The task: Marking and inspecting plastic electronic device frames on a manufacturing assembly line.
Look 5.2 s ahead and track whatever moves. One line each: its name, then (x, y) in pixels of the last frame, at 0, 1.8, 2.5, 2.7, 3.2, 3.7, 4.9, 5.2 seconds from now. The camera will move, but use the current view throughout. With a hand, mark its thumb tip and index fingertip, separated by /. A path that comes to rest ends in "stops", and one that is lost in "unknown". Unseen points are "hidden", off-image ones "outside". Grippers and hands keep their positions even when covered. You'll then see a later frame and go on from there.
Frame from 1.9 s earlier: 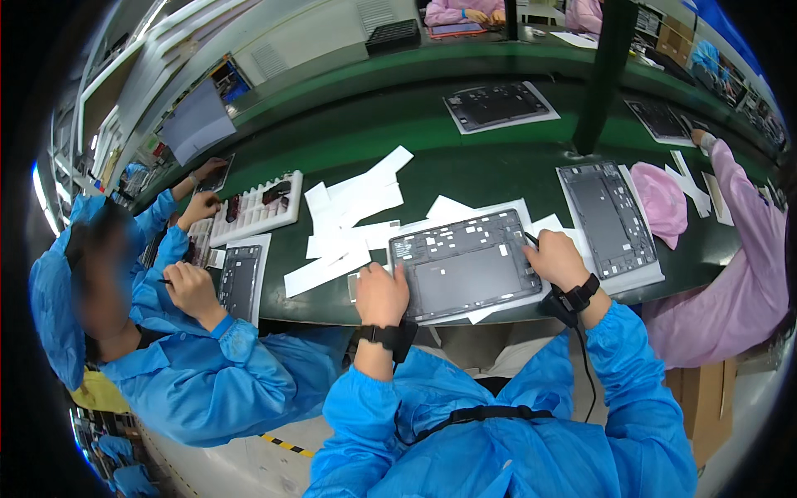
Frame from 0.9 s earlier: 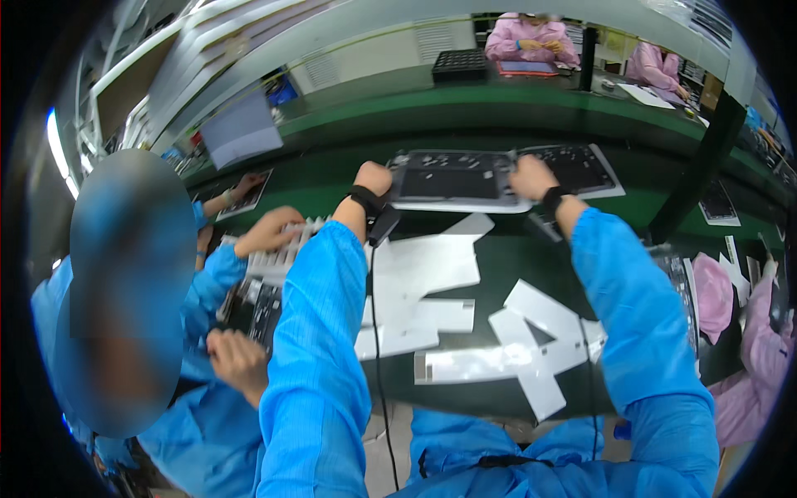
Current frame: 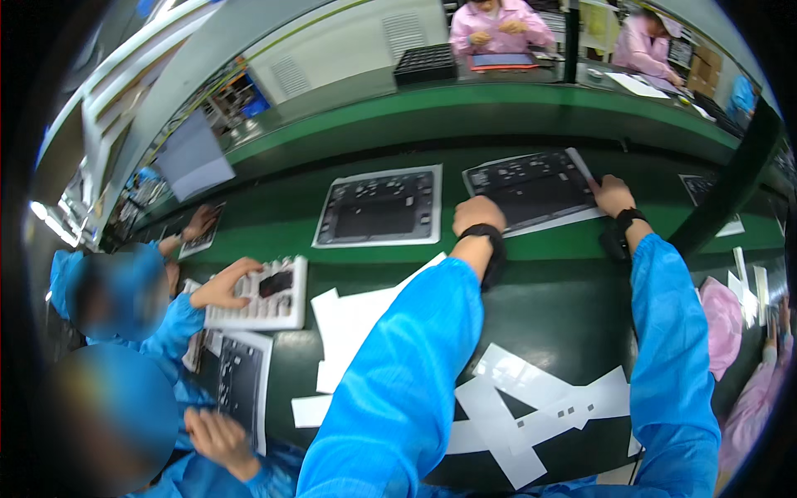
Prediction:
dark tablet frame on white foam sheet: (529, 189) (513, 427) stops
black tweezers: hidden (479, 447) (425, 426) (426, 428) (435, 425) (478, 441) (441, 435) (434, 435)
left hand: (483, 208)/(477, 211) (405, 446)/(391, 428) (405, 447)/(393, 429) (406, 447)/(393, 429) (406, 447)/(393, 429) (427, 458)/(425, 460) (404, 453)/(394, 442) (402, 449)/(388, 429)
right hand: (588, 182)/(602, 186) (478, 439)/(474, 443) (405, 423)/(419, 424) (406, 422)/(418, 429) (417, 418)/(420, 422) (460, 434)/(461, 440) (425, 432)/(433, 436) (420, 435)/(428, 435)

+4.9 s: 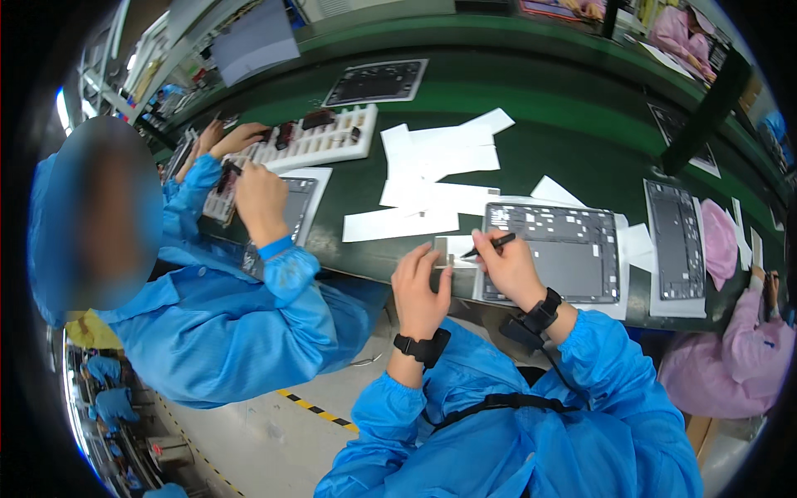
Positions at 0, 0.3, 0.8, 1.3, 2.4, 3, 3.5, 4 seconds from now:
black tweezers: (488, 245) (481, 248) (499, 246) (483, 246) (660, 215) (626, 222) (631, 230) (634, 220)
left hand: (449, 270)/(441, 255) (444, 274)/(435, 246) (457, 271)/(454, 244) (448, 272)/(443, 247) (468, 269)/(462, 247) (475, 269)/(469, 259) stops
right hand: (476, 237)/(479, 252) (470, 244)/(474, 252) (488, 241)/(489, 252) (471, 242)/(471, 245) (655, 203)/(648, 198) (618, 218)/(613, 214) (623, 222)/(617, 220) (627, 210)/(623, 211)

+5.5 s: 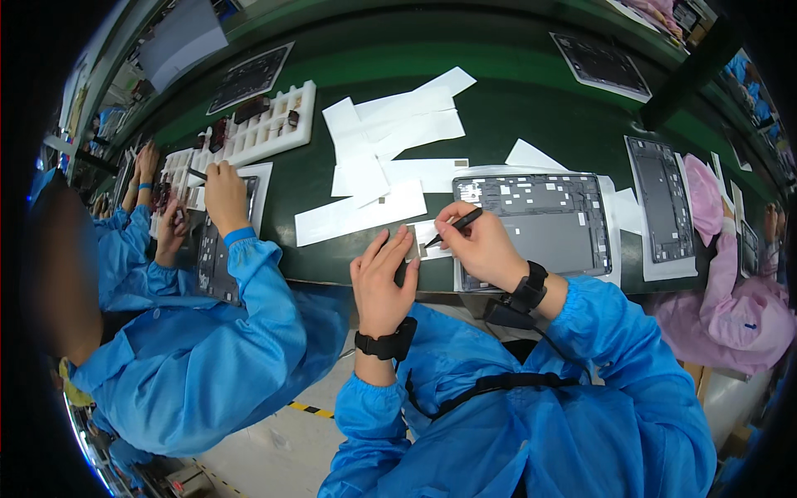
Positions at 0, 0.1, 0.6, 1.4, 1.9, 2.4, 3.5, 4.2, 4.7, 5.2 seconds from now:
black tweezers: (453, 227) (461, 225) (630, 207) (615, 194) (643, 195) (648, 198) (457, 232) (483, 222) (630, 237) (621, 242)
left hand: (412, 262)/(412, 236) (416, 261)/(415, 236) (505, 252)/(501, 237) (582, 234)/(587, 207) (585, 232)/(586, 206) (593, 236)/(588, 206) (425, 263)/(416, 231) (433, 262)/(421, 232) (560, 277)/(557, 260) (586, 284)/(592, 257)
right hand: (440, 225)/(440, 226) (451, 219)/(448, 219) (625, 198)/(621, 197) (608, 186)/(607, 189) (639, 185)/(635, 190) (650, 187)/(646, 191) (442, 231)/(449, 238) (477, 215)/(470, 213) (625, 228)/(618, 229) (614, 237)/(608, 236)

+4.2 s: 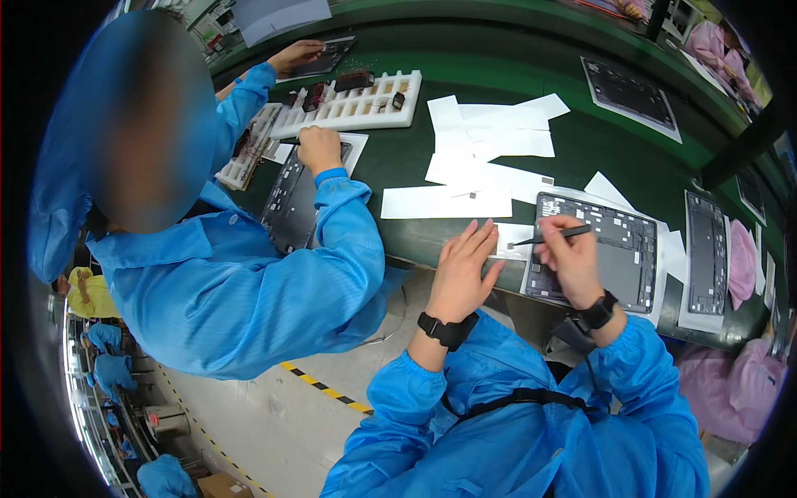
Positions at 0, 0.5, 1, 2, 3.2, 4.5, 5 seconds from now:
dark tablet frame on white foam sheet: (593, 253) (593, 253) (593, 253) (593, 253) (489, 39) (408, 54) (408, 54)
dark tablet frame on white foam sheet: (629, 96) (629, 96) (629, 96) (629, 96) (629, 96) (542, 65) (617, 187)
black tweezers: (553, 235) (671, 280) (662, 283) (676, 273) hidden hidden hidden
left hand: (499, 263)/(495, 233) (609, 299)/(610, 282) (626, 315)/(635, 290) (629, 308)/(639, 283) (410, 29)/(403, 32) (490, 51)/(481, 54) (552, 169)/(532, 183)
right hand: (550, 227)/(543, 224) (668, 270)/(662, 270) (657, 277)/(652, 275) (672, 264)/(666, 279) (561, 53)/(563, 55) (607, 91)/(606, 88) (700, 251)/(706, 255)

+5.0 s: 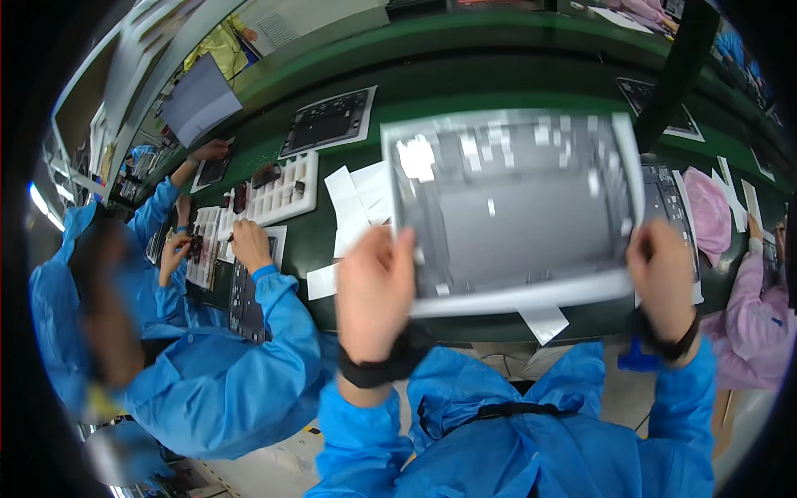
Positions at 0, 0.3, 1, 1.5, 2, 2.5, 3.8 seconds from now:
dark tablet frame on white foam sheet: (513, 208) (521, 283) (514, 282) stops
black tweezers: hidden (596, 293) (428, 264) (431, 266) (427, 267) (428, 265) (487, 259)
left hand: (409, 233)/(399, 250) (450, 299)/(440, 306) (418, 296)/(399, 277) (419, 302)/(395, 277) (417, 302)/(394, 279) (418, 300)/(396, 279) (407, 301)/(393, 282)
right hand: (634, 243)/(643, 245) (596, 299)/(603, 294) (413, 262)/(421, 268) (417, 265)/(426, 269) (413, 266)/(423, 271) (412, 264)/(419, 270) (463, 256)/(463, 256)

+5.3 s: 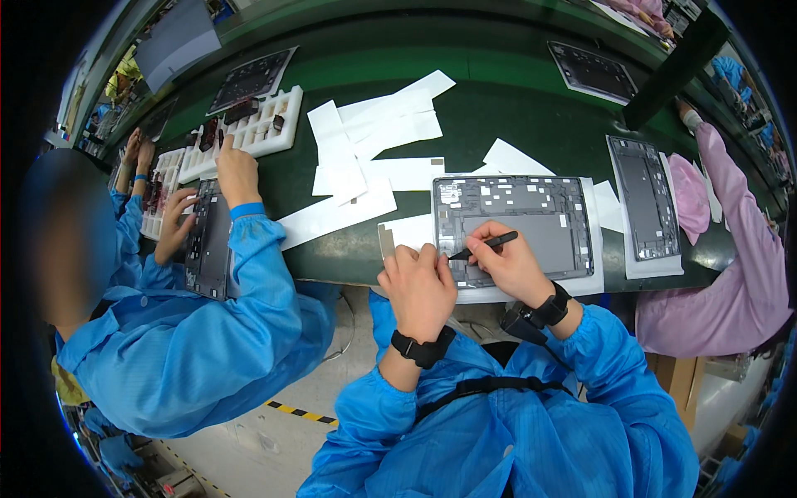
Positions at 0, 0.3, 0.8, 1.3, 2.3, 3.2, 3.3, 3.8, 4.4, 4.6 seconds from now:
black tweezers: (483, 245) (495, 236) (422, 211) (425, 212) (436, 209) (599, 198) (599, 199) (597, 198) (616, 193) (615, 190)
left hand: (442, 259)/(435, 261) (441, 257)/(435, 262) (398, 248)/(379, 220) (405, 249)/(382, 218) (409, 252)/(386, 221) (553, 200)/(547, 168) (551, 203)/(547, 169) (561, 205)/(547, 168) (564, 202)/(547, 165) (564, 201)/(545, 160)
right hand: (468, 244)/(468, 246) (488, 225)/(490, 239) (410, 209)/(420, 217) (406, 207)/(417, 218) (423, 201)/(422, 203) (591, 191)/(589, 194) (591, 191)/(588, 194) (589, 192)/(586, 195) (613, 182)/(607, 188) (613, 180)/(608, 187)

